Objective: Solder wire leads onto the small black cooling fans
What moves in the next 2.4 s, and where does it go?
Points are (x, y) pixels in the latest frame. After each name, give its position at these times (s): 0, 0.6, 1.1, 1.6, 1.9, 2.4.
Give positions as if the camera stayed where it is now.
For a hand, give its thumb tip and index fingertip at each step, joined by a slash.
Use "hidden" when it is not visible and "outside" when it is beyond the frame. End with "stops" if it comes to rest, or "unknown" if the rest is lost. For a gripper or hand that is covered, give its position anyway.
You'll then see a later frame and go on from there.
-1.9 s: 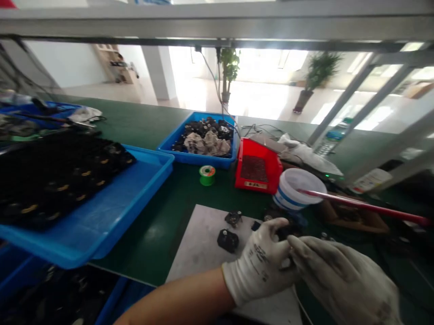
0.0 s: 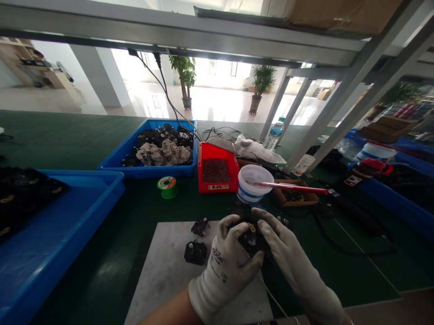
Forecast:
black fan housing with brass fitting: (250, 236) (252, 231) (247, 227) (244, 227) (244, 227) (242, 224)
left hand: (253, 249)/(247, 227) (255, 247)/(245, 234) (249, 239)/(242, 224) (246, 239)/(242, 228) (246, 238)/(243, 228) (244, 233)/(232, 209)
right hand: (259, 220)/(251, 210) (262, 217)/(252, 210) (260, 221)/(253, 215) (258, 221)/(251, 216) (256, 221)/(250, 216) (278, 183)/(283, 177)

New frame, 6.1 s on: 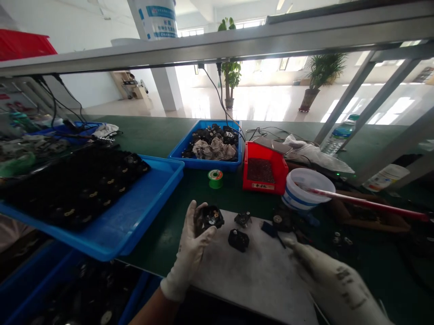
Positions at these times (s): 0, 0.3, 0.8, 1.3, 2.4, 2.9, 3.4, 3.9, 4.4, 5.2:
black fan housing with brass fitting: (211, 218) (216, 227) (216, 232) (219, 252) (219, 260) (218, 265) (224, 263) (229, 263) (226, 248) (221, 256)
black plastic fan cover: (238, 239) (238, 238) (256, 241) (224, 254) (224, 262) (223, 268) (230, 262) (235, 261) (227, 249) (222, 256)
blue connector with white cable: (269, 229) (269, 229) (269, 229) (269, 229) (269, 229) (269, 229) (269, 229) (269, 229) (271, 232) (266, 252)
left hand: (211, 223)/(193, 200) (218, 233)/(203, 208) (218, 247)/(202, 207) (216, 282)/(211, 219) (218, 293)/(222, 222) (213, 291)/(221, 225) (217, 274)/(229, 241) (224, 271)/(234, 243) (221, 244)/(229, 235) (223, 265)/(229, 239)
right hand: (292, 258)/(274, 237) (260, 244)/(238, 222) (264, 237)/(250, 217) (232, 243)/(228, 218) (232, 253)/(228, 222) (226, 254)/(224, 247) (228, 275)/(221, 266) (229, 268)/(227, 261) (275, 236)/(278, 225) unknown

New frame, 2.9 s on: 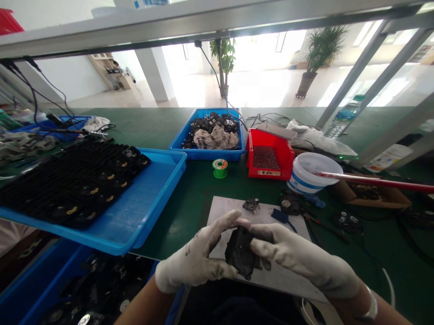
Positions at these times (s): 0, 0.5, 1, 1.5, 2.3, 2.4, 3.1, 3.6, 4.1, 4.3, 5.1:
black fan housing with brass fitting: (238, 251) (242, 249) (245, 248) (241, 235) (236, 242) (237, 249) (244, 240) (242, 240) (242, 247) (240, 247) (239, 238)
black plastic fan cover: (244, 254) (248, 247) (252, 246) (243, 235) (237, 242) (238, 249) (245, 241) (243, 239) (243, 246) (241, 246) (241, 239)
blue connector with white cable: (280, 216) (280, 216) (280, 216) (281, 217) (281, 235) (281, 239) (266, 233) (263, 237) (261, 244) (259, 244) (263, 226)
left hand: (237, 276)/(236, 213) (236, 260)/(244, 227) (240, 256)/(247, 229) (237, 231)/(242, 222) (241, 251)/(242, 226) (239, 258)/(246, 232) (245, 233)/(247, 222) (246, 240)/(248, 230) (243, 250)/(251, 239) (243, 252)/(252, 241) (237, 227)/(240, 219)
right hand: (246, 240)/(239, 234) (249, 260)/(240, 252) (247, 253)/(243, 246) (285, 220)/(287, 210) unknown

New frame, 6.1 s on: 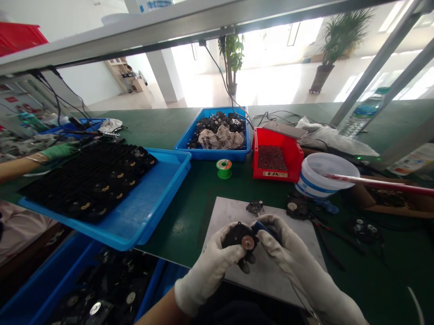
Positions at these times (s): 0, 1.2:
black plastic fan cover: (242, 240) (241, 249)
blue connector with white cable: (267, 231) (273, 252)
left hand: (253, 244)/(251, 232) (252, 254)/(247, 236)
right hand: (258, 230)/(257, 223) (261, 243)/(257, 246)

